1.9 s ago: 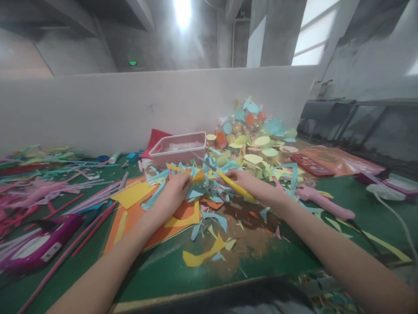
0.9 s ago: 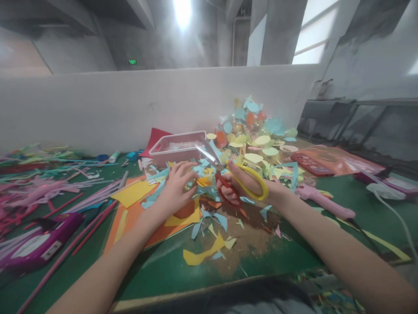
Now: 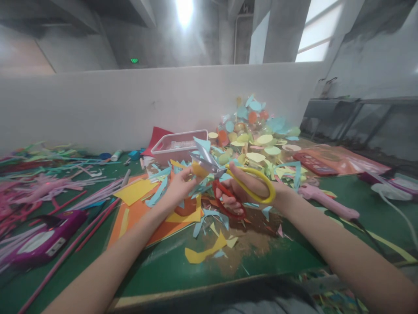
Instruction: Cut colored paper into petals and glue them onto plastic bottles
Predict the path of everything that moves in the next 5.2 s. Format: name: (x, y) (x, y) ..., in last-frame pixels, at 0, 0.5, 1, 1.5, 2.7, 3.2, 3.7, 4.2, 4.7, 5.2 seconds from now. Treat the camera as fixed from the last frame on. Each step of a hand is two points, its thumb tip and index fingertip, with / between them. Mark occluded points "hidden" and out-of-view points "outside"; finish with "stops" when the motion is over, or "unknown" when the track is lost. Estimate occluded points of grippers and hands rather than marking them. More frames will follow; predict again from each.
scissors with yellow and red handles: (230, 178) (239, 164) (241, 164) (228, 178) (225, 184) (225, 184) (224, 185) (224, 183) (227, 182) (235, 182)
small yellow paper piece: (199, 170) (195, 166) (195, 166) (183, 155) (194, 160) (197, 164) (200, 165) (200, 165) (200, 171) (194, 175)
left hand: (203, 178)/(203, 173) (196, 177)/(194, 179) (192, 175)/(194, 176) (190, 163)/(186, 169) (202, 172)/(200, 173) (205, 178)/(206, 174) (205, 174)/(200, 183) (199, 166)/(195, 177) (200, 167)/(196, 178) (202, 171)/(199, 171)
right hand: (227, 164)/(224, 200) (246, 143)/(229, 184) (236, 146)/(234, 175) (219, 175)/(231, 194) (211, 192)/(228, 195) (211, 192)/(228, 195) (211, 191)/(225, 195) (211, 190)/(227, 196) (213, 186)/(235, 198) (225, 177)/(240, 185)

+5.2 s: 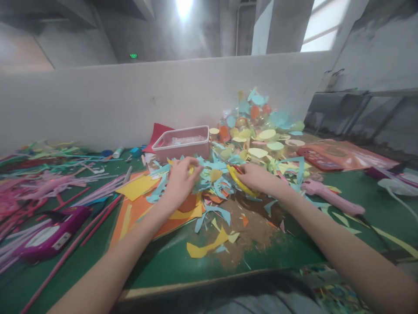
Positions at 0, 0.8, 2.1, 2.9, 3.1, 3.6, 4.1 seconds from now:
scissors with yellow and red handles: (236, 178) hidden hidden hidden hidden hidden (246, 190)
small yellow paper piece: (195, 171) hidden (211, 172) (221, 180) stops
small clear plastic cup: hidden hidden hidden hidden hidden (176, 134) (216, 159)
left hand: (202, 167)/(199, 167) (211, 185)/(215, 181) (204, 175)/(210, 170) (178, 142)/(178, 140) unknown
right hand: (226, 174)/(241, 182) (228, 176)/(229, 169) (220, 174)/(210, 171) (233, 171)/(230, 164) (226, 170)/(221, 164) (224, 168)/(218, 166) (219, 165)/(214, 153)

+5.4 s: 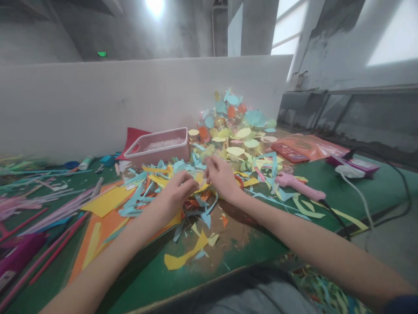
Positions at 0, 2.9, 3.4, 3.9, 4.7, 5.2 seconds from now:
small clear plastic cup: (199, 178) (199, 181) (202, 184) (207, 189) (204, 184) (210, 189)
pink hot glue gun: (295, 184) hidden (273, 176) (263, 181) (262, 180) (259, 183)
left hand: (192, 191)/(197, 195) (196, 187)/(195, 174) (200, 193)/(199, 178) (203, 197)/(203, 181) (200, 192)/(199, 177) (204, 196)/(204, 181)

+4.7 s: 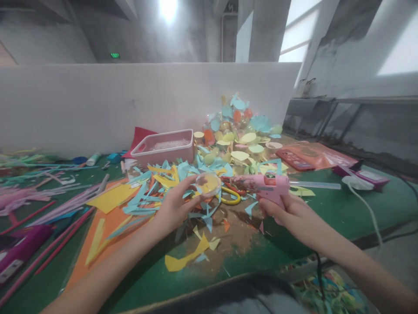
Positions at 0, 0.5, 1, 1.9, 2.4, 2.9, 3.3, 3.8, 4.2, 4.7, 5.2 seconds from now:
small clear plastic cup: (208, 187) (214, 191) (216, 193) (216, 193) (217, 192) (217, 191) (217, 193) (216, 192) (214, 189) (210, 185) (210, 183)
pink hot glue gun: (268, 186) (264, 189) (261, 188) (261, 187) (262, 192) (261, 192) (260, 193) (259, 194) (262, 194) (268, 190) (266, 191)
left hand: (204, 194)/(204, 179) (208, 198)/(208, 183) (212, 200)/(212, 186) (210, 199)/(211, 185) (211, 199)/(211, 184) (211, 200)/(211, 184) (211, 199)/(210, 184) (211, 199)/(211, 184) (209, 195)/(208, 181) (205, 192)/(206, 178) (205, 191)/(206, 178)
right hand: (258, 198)/(261, 209) (252, 201)/(260, 217) (249, 200)/(255, 214) (250, 198)/(253, 211) (249, 205)/(253, 218) (249, 207)/(255, 220) (248, 207)/(259, 224) (249, 207)/(261, 224) (251, 207)/(259, 221) (256, 206)/(267, 221) (256, 205)/(269, 223)

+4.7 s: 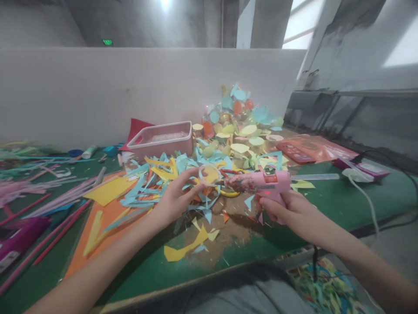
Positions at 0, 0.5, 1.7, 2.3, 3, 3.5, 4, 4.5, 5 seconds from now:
small clear plastic cup: (209, 177) (209, 176) (209, 175) (210, 177) (214, 182) (218, 186) (218, 186) (216, 184) (213, 182)
pink hot glue gun: (268, 182) (266, 183) (269, 179) (269, 177) (272, 175) (270, 173) stops
left hand: (204, 184)/(204, 170) (203, 184)/(204, 171) (203, 183)/(203, 170) (205, 185)/(205, 171) (208, 190)/(210, 174) (211, 194)/(215, 178) (211, 194)/(214, 178) (210, 192)/(212, 177) (206, 188)/(208, 173)
right hand: (255, 198)/(266, 213) (255, 197)/(268, 214) (258, 193)/(265, 206) (258, 190)/(273, 206) (259, 188)/(266, 198) (257, 187)/(264, 197) (257, 187)/(265, 199) (258, 186)/(270, 199) (259, 186)/(272, 201)

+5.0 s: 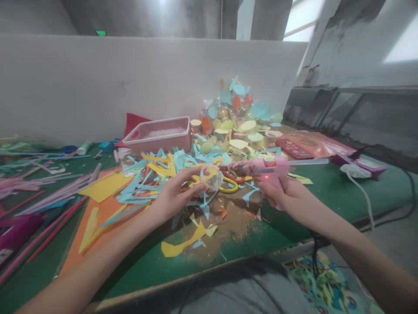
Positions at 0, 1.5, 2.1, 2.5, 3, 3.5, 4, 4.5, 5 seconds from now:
small clear plastic cup: (211, 178) (217, 184) (216, 183) (215, 180) (216, 180) (215, 179) (212, 177) (208, 173) (175, 151)
pink hot glue gun: (266, 169) (264, 172) (265, 170) (270, 175) (265, 177) (263, 178) (263, 179) (264, 179) (277, 175)
left hand: (204, 184)/(205, 169) (209, 191)/(212, 175) (209, 191)/(211, 175) (207, 188)/(208, 173) (208, 189)/(208, 174) (208, 187)/(208, 172) (206, 184)/(207, 169) (202, 180)/(201, 166) (175, 154)/(173, 151)
right hand: (257, 181)/(270, 197) (251, 188)/(257, 199) (253, 184)/(261, 197) (256, 190)/(263, 203) (253, 192)/(261, 208) (253, 193)/(272, 212) (253, 194)/(272, 212) (255, 193)/(271, 211) (278, 180)/(280, 179)

